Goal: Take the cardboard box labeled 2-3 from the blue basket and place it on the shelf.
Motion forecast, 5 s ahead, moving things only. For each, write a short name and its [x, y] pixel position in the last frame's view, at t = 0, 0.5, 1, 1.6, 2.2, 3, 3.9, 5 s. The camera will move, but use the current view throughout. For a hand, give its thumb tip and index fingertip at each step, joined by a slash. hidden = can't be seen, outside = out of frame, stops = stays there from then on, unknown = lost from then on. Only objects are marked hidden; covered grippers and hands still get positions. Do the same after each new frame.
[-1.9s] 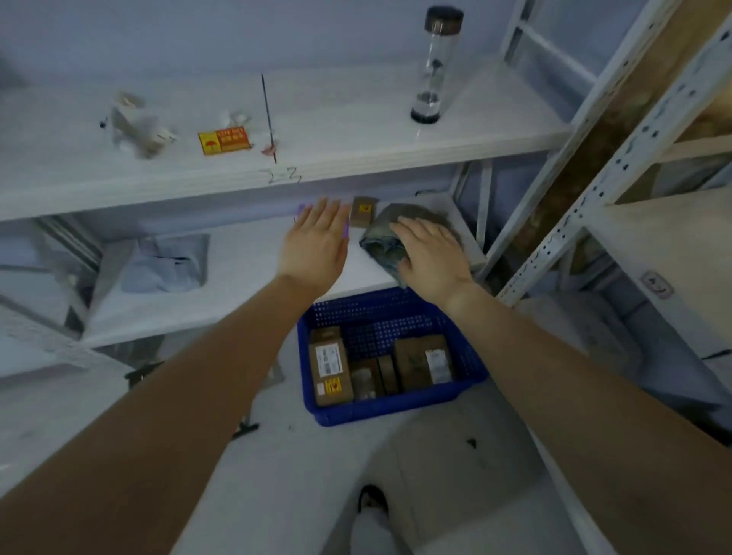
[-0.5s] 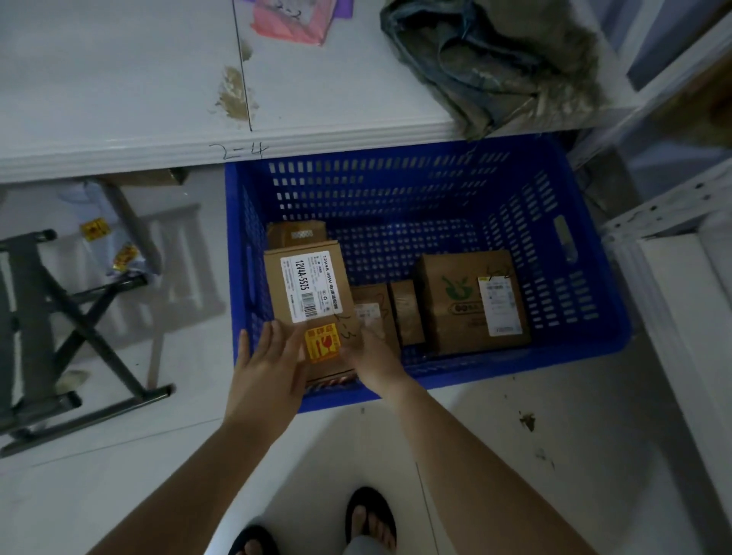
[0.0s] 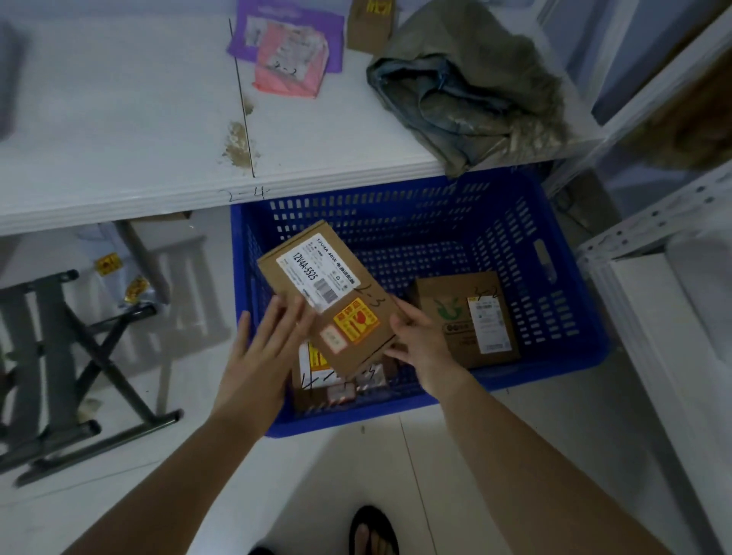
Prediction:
flat cardboard box labeled 2-3: [329, 298] [512, 51] hidden hidden hidden hidden hidden hidden
left hand: [274, 384]/[306, 309] [342, 234]/outside unknown
right hand: [391, 319]/[386, 298] outside unknown

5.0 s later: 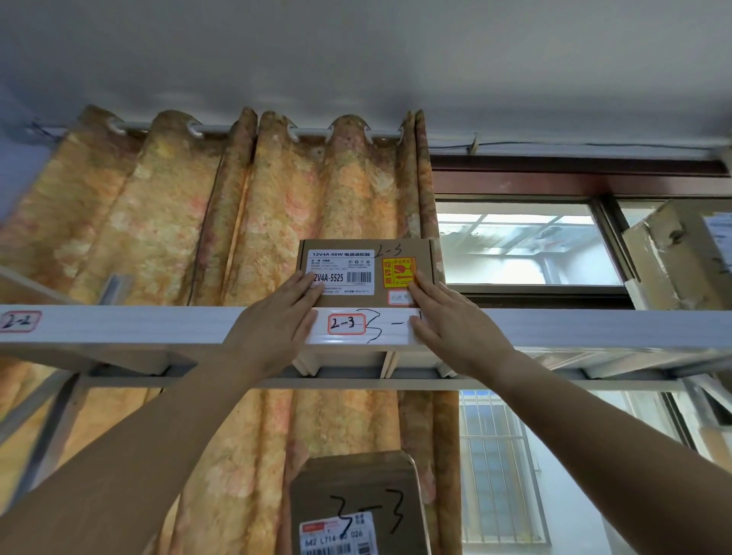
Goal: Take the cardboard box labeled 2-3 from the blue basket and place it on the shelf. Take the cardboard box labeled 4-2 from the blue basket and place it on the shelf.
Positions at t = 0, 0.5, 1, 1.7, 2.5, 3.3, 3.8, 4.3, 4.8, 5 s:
left hand: [321, 307]/[321, 276] [309, 315]/[314, 289] [291, 348]/[302, 312] unknown
right hand: [410, 312]/[408, 275] [402, 313]/[404, 279] [401, 350]/[391, 309] outside unknown

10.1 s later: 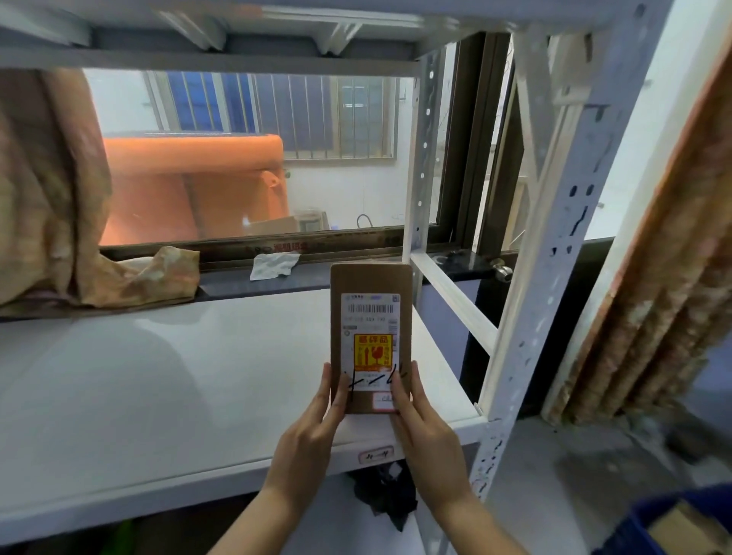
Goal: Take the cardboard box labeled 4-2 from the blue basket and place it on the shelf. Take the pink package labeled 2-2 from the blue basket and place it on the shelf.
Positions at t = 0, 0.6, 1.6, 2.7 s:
small cardboard box with yellow fragile sticker: [371, 338] [375, 338] [241, 461] hidden
left hand: [329, 444]/[344, 372] [336, 442]/[349, 400] outside unknown
right hand: [380, 424]/[395, 367] [395, 422]/[401, 392] unknown

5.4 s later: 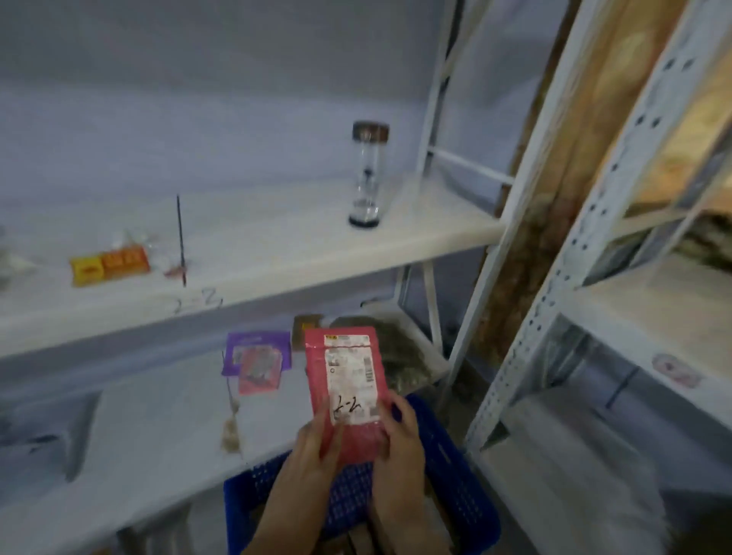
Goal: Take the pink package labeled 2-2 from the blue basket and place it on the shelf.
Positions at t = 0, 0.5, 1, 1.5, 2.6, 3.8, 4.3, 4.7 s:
right hand: [375, 419]/[363, 389] outside unknown

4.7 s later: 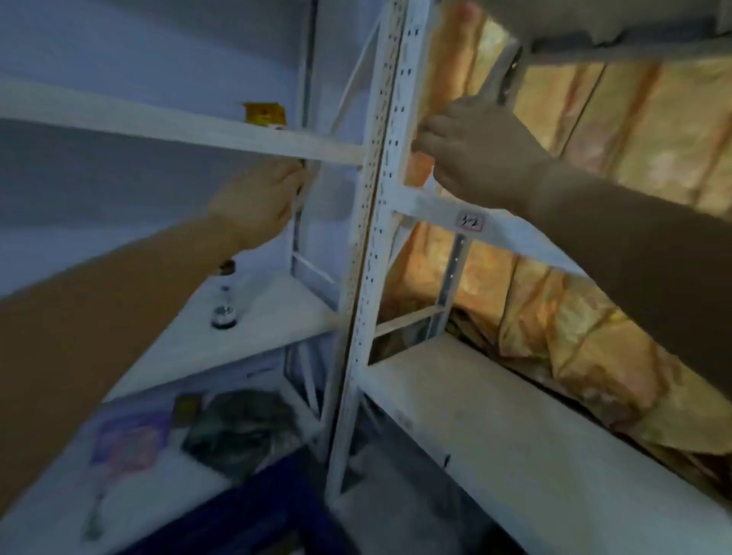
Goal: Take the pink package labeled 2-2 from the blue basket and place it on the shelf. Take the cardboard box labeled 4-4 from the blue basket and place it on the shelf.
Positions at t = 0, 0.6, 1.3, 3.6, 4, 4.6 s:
long cardboard box labeled 4-4: hidden outside outside [223, 285] outside hidden
left hand: [280, 200]/[294, 174] [26, 513]/[50, 458] outside [215, 402]/[198, 335] [236, 418]/[214, 103] unknown
right hand: [440, 154]/[429, 144] [199, 428]/[188, 418] outside [270, 409]/[254, 338] [452, 329]/[420, 89] unknown

